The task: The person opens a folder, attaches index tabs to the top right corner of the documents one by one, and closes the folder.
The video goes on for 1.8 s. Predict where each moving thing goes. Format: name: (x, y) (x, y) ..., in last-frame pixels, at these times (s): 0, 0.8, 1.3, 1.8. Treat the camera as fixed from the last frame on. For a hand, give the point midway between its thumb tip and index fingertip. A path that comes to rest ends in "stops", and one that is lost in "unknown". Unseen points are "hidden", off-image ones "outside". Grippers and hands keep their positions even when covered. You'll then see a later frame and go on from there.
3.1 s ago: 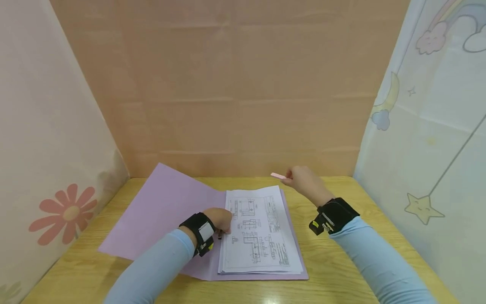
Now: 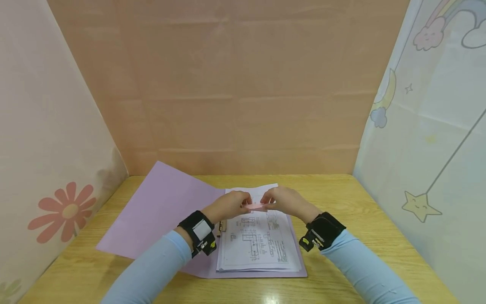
right hand: (267, 210) (266, 208) (265, 201) (256, 200)

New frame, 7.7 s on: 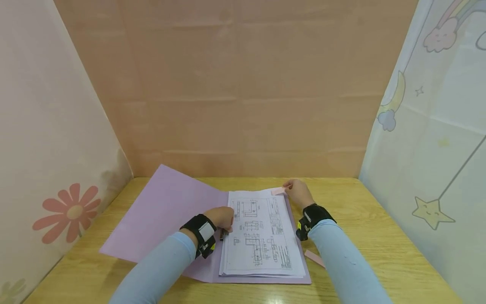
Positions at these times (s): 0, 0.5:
right hand: (289, 188) (284, 196)

